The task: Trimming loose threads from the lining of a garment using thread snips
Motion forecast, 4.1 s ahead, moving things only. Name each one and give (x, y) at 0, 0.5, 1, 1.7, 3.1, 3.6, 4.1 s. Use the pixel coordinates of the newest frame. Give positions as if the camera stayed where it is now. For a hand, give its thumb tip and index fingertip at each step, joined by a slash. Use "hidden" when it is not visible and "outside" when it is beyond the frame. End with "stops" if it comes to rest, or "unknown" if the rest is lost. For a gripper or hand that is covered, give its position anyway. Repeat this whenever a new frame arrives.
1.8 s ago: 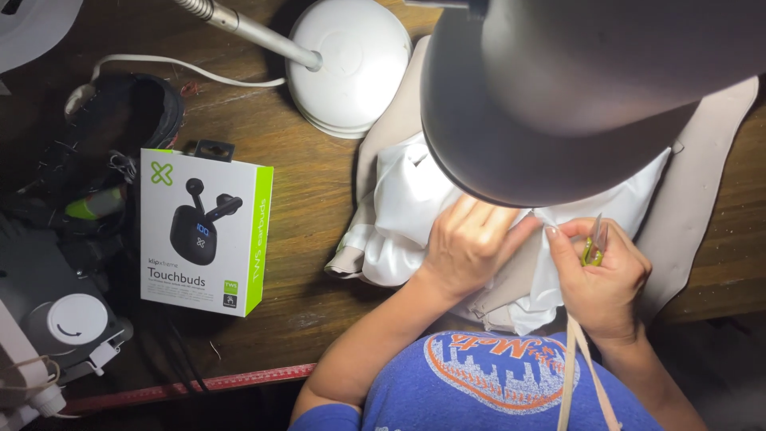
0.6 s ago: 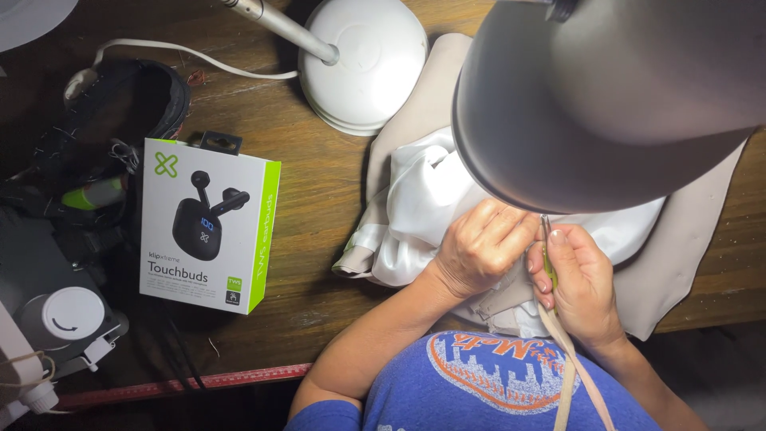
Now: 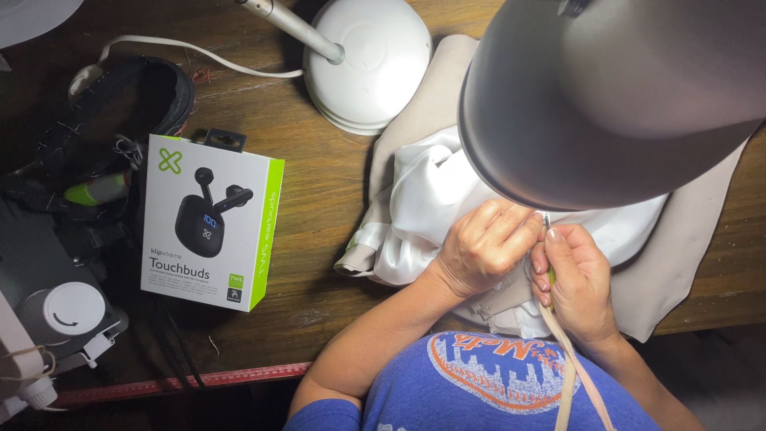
green thread snips: (548, 248) (596, 249) (609, 241) (554, 253) (555, 248) (589, 243) (606, 228)
left hand: (539, 222)/(539, 221) (533, 221)/(538, 219) (529, 222)/(535, 222) (545, 238)/(537, 227) (550, 234)/(533, 232) (532, 212)/(540, 208) (546, 218)/(543, 194)
right hand: (552, 232)/(534, 238) (543, 242)/(580, 222) (588, 229)/(587, 229) (565, 235)/(531, 240) (561, 223)/(531, 239) (556, 224)/(567, 219) (580, 211)/(591, 216)

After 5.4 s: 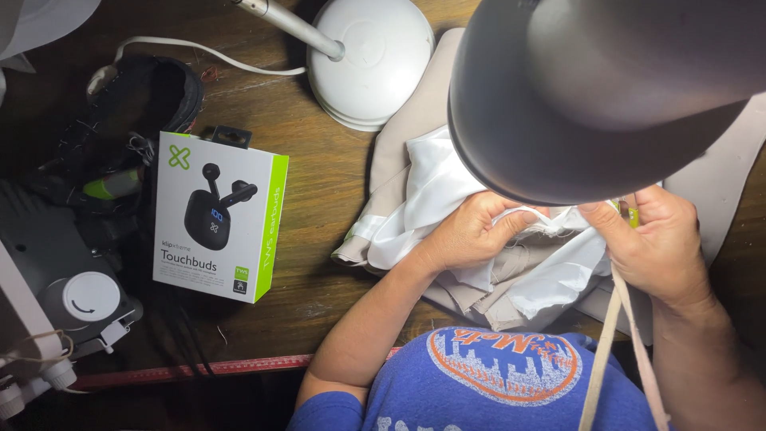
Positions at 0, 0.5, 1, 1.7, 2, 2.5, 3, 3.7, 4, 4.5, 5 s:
green thread snips: (630, 213) (610, 210) (598, 256) (641, 250) (605, 267) (572, 293) (734, 255) (564, 244) (546, 233) (644, 238) (616, 212)
beige garment with white satin lining: (548, 215) (548, 215) (546, 213) (554, 211) (556, 210) (556, 208) (551, 208) (547, 208) (545, 207) (550, 210) (562, 203)
left hand: (536, 214)/(554, 213) (548, 240)/(550, 230) (545, 227)/(559, 221) (542, 219)/(535, 201) (562, 245)/(570, 234) (528, 242)/(531, 240) (531, 240)/(530, 240) (520, 253)/(518, 249) (521, 254)/(520, 252) (363, 373)/(357, 388) (587, 307)/(579, 223)
right hand: (587, 202)/(595, 199) (565, 194)/(581, 198) (539, 245)/(560, 215) (602, 237)/(601, 236) (562, 256)/(567, 256) (563, 253)/(534, 267) (671, 232)/(682, 227) (559, 236)/(534, 267) (545, 230)/(547, 270) (562, 249)/(625, 214) (586, 211)/(576, 206)

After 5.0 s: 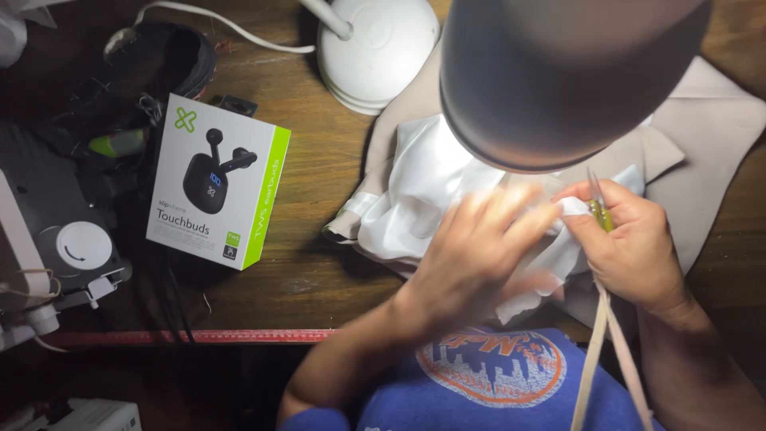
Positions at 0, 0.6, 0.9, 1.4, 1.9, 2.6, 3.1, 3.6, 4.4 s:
green thread snips: (598, 207) (601, 202) (586, 213) (596, 200) (598, 195) (590, 245) (600, 236) (560, 235) (559, 233)
left hand: (560, 290)/(558, 206) (510, 200)/(541, 199) (512, 244)/(532, 236) (536, 222)/(554, 211) (542, 221)/(543, 198) (538, 223)/(544, 197) (534, 219)/(539, 203) (535, 218)/(538, 207) (534, 219)/(540, 187)
right hand: (570, 205)/(561, 200) (561, 211)/(563, 199) (553, 214)/(545, 209) (567, 199)/(562, 209) (564, 192)/(565, 190) (563, 236)/(572, 219) (569, 238)/(588, 187) (551, 242)/(560, 222) (548, 234)/(557, 219)

